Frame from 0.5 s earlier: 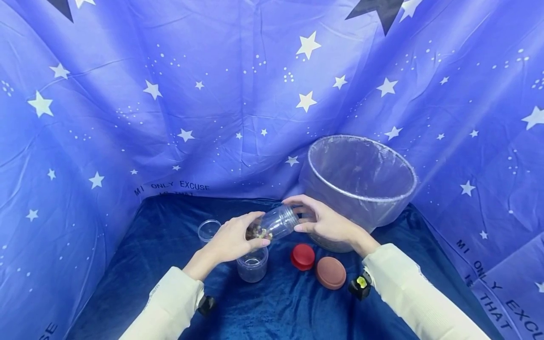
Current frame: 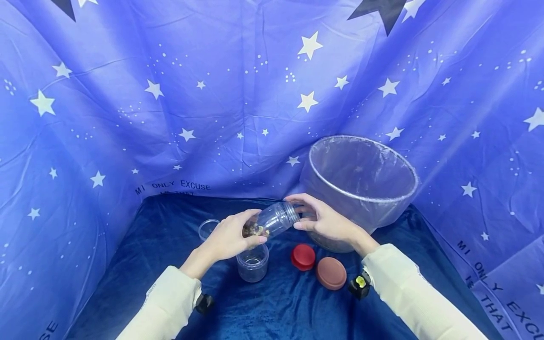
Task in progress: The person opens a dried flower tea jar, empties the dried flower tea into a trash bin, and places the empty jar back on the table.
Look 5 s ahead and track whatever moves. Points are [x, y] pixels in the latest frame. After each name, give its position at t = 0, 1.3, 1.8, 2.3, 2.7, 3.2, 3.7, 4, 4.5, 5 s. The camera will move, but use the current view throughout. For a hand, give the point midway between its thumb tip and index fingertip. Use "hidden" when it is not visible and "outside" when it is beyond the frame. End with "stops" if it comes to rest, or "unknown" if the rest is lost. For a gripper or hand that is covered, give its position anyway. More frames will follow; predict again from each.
clear plastic tea jar: [269, 221] [256, 211] [257, 209] [262, 211] [265, 212] stops
small clear jar lid: [292, 212] [290, 215] [289, 218] [288, 226] [283, 234] [282, 238] [283, 239] [283, 239] [281, 238] [277, 242]
left hand: [271, 226] [256, 213] [259, 211] [264, 213] [267, 213] stops
right hand: [296, 213] [295, 215] [294, 216] [293, 224] [287, 232] [287, 238] [289, 237] [288, 237] [287, 238] [282, 245]

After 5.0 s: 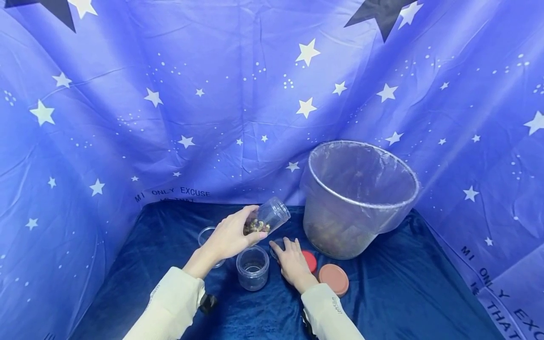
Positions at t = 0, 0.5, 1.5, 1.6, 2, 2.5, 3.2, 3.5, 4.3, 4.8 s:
clear plastic tea jar: [267, 218] [266, 219] [263, 217] [263, 217] [261, 217] [260, 213] [259, 210] [259, 207] [260, 203] [263, 201]
left hand: [269, 220] [268, 220] [265, 219] [265, 219] [263, 218] [262, 215] [260, 213] [259, 210] [259, 206] [264, 204]
right hand: [282, 252] [282, 257] [285, 247] [286, 246] [293, 236] [295, 224] [298, 214] [300, 206] [307, 183] [340, 164]

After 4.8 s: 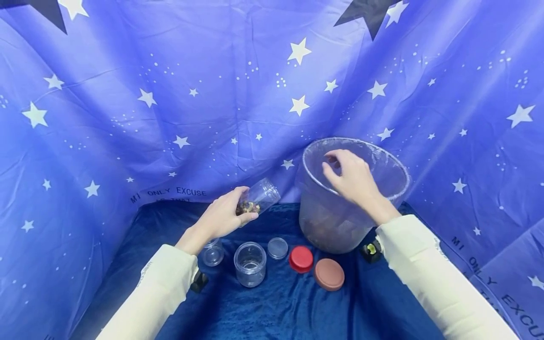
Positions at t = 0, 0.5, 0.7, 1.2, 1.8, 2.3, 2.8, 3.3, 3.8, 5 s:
clear plastic tea jar: [258, 198] [258, 196] [258, 194] [259, 192] [260, 187] [260, 175] [268, 163] [284, 163] [301, 166] [320, 165]
left hand: [259, 201] [258, 199] [259, 198] [260, 194] [262, 190] [262, 178] [269, 164] [285, 166] [301, 166] [317, 155]
right hand: [333, 160] [386, 152] [401, 157] [411, 162] [414, 174] stops

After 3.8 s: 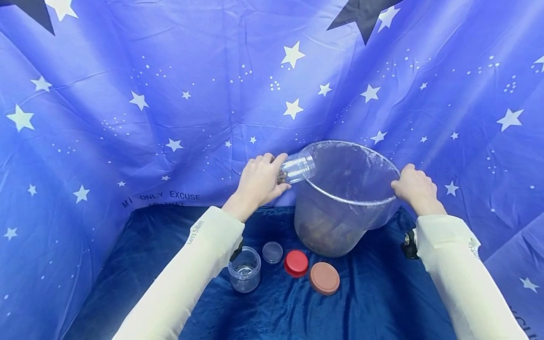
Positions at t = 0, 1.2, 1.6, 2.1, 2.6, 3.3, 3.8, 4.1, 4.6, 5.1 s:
clear plastic tea jar: [295, 169] [315, 169] [318, 170] [313, 169] [309, 168] [313, 168] [321, 170] stops
left hand: [295, 170] [311, 158] [314, 159] [308, 164] [300, 165] [304, 163] [314, 163] [316, 164] [314, 165] [309, 166]

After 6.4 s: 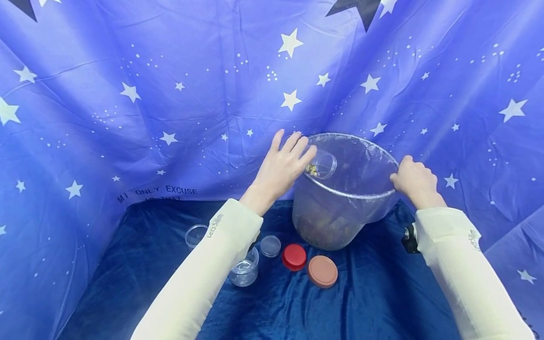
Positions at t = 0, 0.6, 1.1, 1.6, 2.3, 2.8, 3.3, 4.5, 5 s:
clear plastic tea jar: [320, 164] [323, 166] [320, 164] [316, 161] [308, 160] [308, 160] [294, 153] [250, 174] [241, 178]
left hand: [310, 152] [321, 152] [314, 151] [306, 151] [302, 161] [304, 165] [292, 159] [256, 169] [247, 174]

